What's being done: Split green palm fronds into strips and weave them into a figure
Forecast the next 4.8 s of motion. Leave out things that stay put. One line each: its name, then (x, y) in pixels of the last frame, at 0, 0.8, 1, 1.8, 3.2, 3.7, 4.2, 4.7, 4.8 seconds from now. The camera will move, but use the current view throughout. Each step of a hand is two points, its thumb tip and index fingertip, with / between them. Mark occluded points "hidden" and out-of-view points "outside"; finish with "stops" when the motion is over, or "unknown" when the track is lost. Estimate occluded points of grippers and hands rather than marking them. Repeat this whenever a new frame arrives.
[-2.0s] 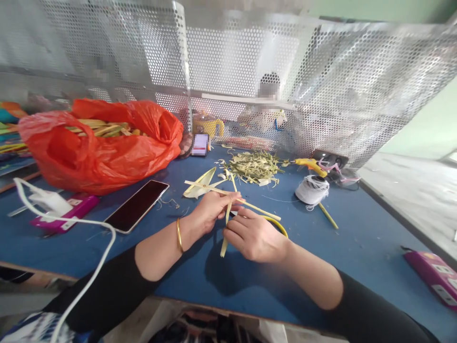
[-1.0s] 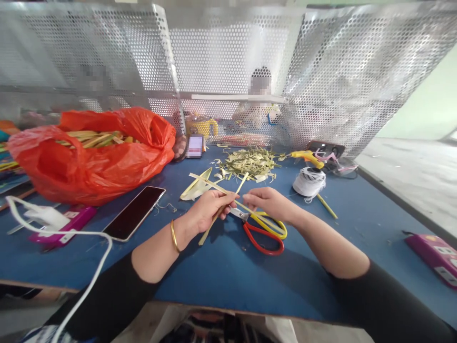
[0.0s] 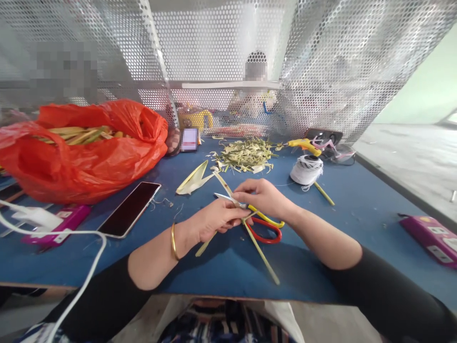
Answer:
woven palm leaf strips: (238, 206) (230, 184) (230, 184) (227, 185) (239, 206) (241, 204) (228, 182) stops
left hand: (255, 210)/(250, 223) (237, 187)/(239, 182) (236, 188)/(237, 182) (232, 184)/(233, 185) (248, 201)/(245, 214) (253, 206)/(246, 217) (234, 187)/(235, 180) stops
right hand: (234, 192)/(237, 198) (231, 194)/(242, 208) (230, 200)/(232, 213) (233, 195)/(241, 204) (237, 185)/(238, 190) (238, 185)/(240, 190) (227, 204)/(240, 216) (232, 209)/(241, 218) (231, 201)/(238, 212)

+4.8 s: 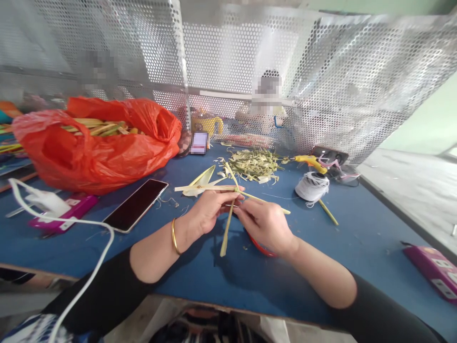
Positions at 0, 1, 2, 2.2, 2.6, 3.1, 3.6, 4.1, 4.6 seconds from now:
woven palm leaf strips: (236, 191) (246, 210) (244, 186) (250, 181) (243, 194) (244, 207) (241, 205) (236, 195) (236, 195)
left hand: (242, 196)/(244, 190) (256, 210)/(250, 215) (239, 192)/(243, 184) (227, 177)/(235, 177) (245, 195)/(248, 192) (258, 205)/(257, 213) (242, 198)/(249, 209) (239, 195)/(245, 190) (240, 195)/(246, 194)
right hand: (239, 209)/(244, 220) (243, 193)/(248, 203) (251, 193)/(252, 200) (261, 183)/(257, 189) (255, 189)/(254, 194) (249, 190)/(248, 196) (249, 198)/(248, 204) (244, 203)/(245, 212) (227, 222)/(224, 222)

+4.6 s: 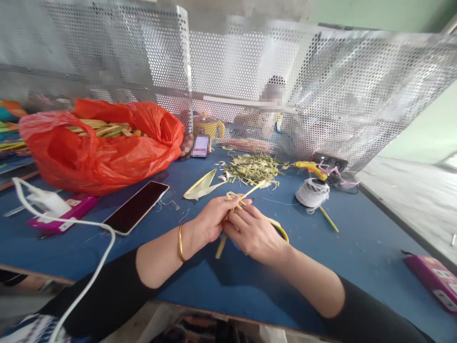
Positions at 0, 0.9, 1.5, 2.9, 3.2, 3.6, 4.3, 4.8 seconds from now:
woven palm leaf strips: (238, 199) (239, 201) (239, 200) (240, 198) (243, 197) (242, 201) (250, 213) (258, 216)
left hand: (241, 199)/(247, 198) (247, 204)/(243, 199) (250, 203)/(245, 203) (247, 198)/(242, 202) (246, 199)/(242, 200) (245, 206)/(246, 206) (251, 217)/(251, 223) (262, 223)/(259, 230)
right hand: (229, 227)/(225, 227) (245, 203)/(248, 207) (246, 205)/(239, 209) (252, 194)/(250, 206) (252, 203)/(254, 218) (248, 205)/(254, 220) (256, 195)/(262, 206) (263, 188)/(264, 193)

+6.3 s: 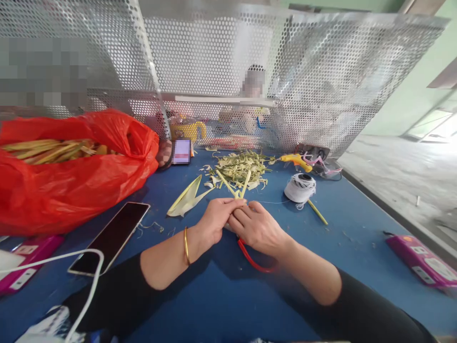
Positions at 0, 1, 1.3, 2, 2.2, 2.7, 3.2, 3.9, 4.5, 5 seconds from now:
woven palm leaf strips: (239, 196) (236, 195) (236, 197) (245, 210) (246, 212) (252, 221) (250, 218) (249, 211) (242, 195) (244, 199)
left hand: (250, 201)/(247, 206) (244, 190)/(243, 197) (246, 195)/(241, 198) (255, 206)/(250, 215) (254, 210)/(252, 218) (268, 225)/(251, 237) (260, 212)/(257, 222) (257, 208)/(255, 216) (253, 202)/(251, 197) (252, 206)/(250, 199)
right hand: (232, 220)/(232, 222) (245, 201)/(249, 208) (249, 203)/(254, 214) (247, 193)/(250, 201) (252, 188)/(257, 200) (243, 202)/(248, 211) (263, 184)/(262, 191) (256, 187)/(257, 196) (243, 217)/(240, 218) (234, 231)/(241, 234)

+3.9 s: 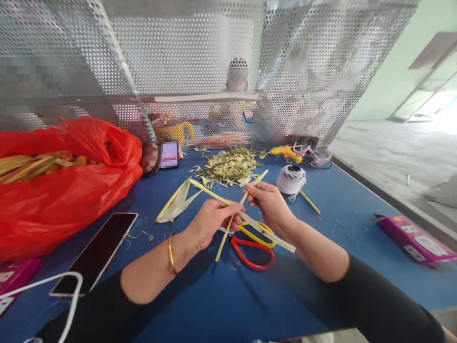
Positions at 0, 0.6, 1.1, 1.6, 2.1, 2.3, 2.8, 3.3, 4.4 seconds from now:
woven palm leaf strips: (238, 210) (229, 193) (231, 198) (224, 194) (228, 200) (228, 201) (232, 206) (237, 211) (243, 189)
left hand: (245, 205)/(245, 213) (240, 200)/(238, 195) (240, 204)/(238, 196) (228, 197)/(229, 194) (235, 200)/(232, 202) (234, 198)/(229, 203) (239, 207)/(237, 213) (242, 215)/(236, 230) unknown
right hand: (242, 184)/(245, 193) (231, 216)/(230, 217) (222, 232)/(231, 234) (234, 200)/(239, 201) (235, 215)/(238, 222) (233, 215)/(238, 223) (238, 189)/(245, 202) (235, 201)/(239, 208) (238, 199)/(237, 203)

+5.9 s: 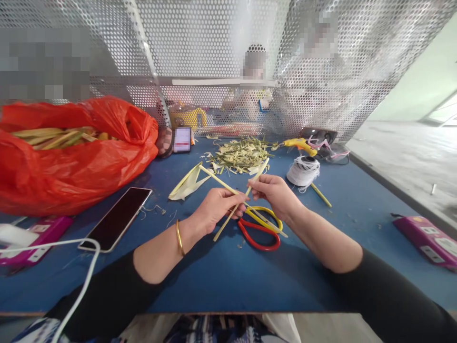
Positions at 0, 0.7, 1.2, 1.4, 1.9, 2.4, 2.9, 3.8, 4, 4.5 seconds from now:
woven palm leaf strips: (243, 197) (241, 176) (242, 177) (237, 184) (234, 187) (233, 188) (239, 198) (233, 192) (234, 191) (236, 189)
left hand: (248, 196)/(248, 202) (241, 191)/(248, 175) (229, 174)/(240, 173) (239, 183)/(243, 186) (237, 188)/(239, 184) (234, 180)/(238, 187) (244, 195)/(244, 203) (235, 183)/(240, 193) (235, 186)/(242, 191) (249, 187)/(243, 193)
right hand: (244, 181)/(249, 189) (243, 189)/(246, 200) (248, 185)/(252, 198) (245, 190)/(249, 200) (241, 199)/(241, 208) (242, 178)/(247, 192) (246, 177)/(261, 196) (239, 195)/(242, 204) stops

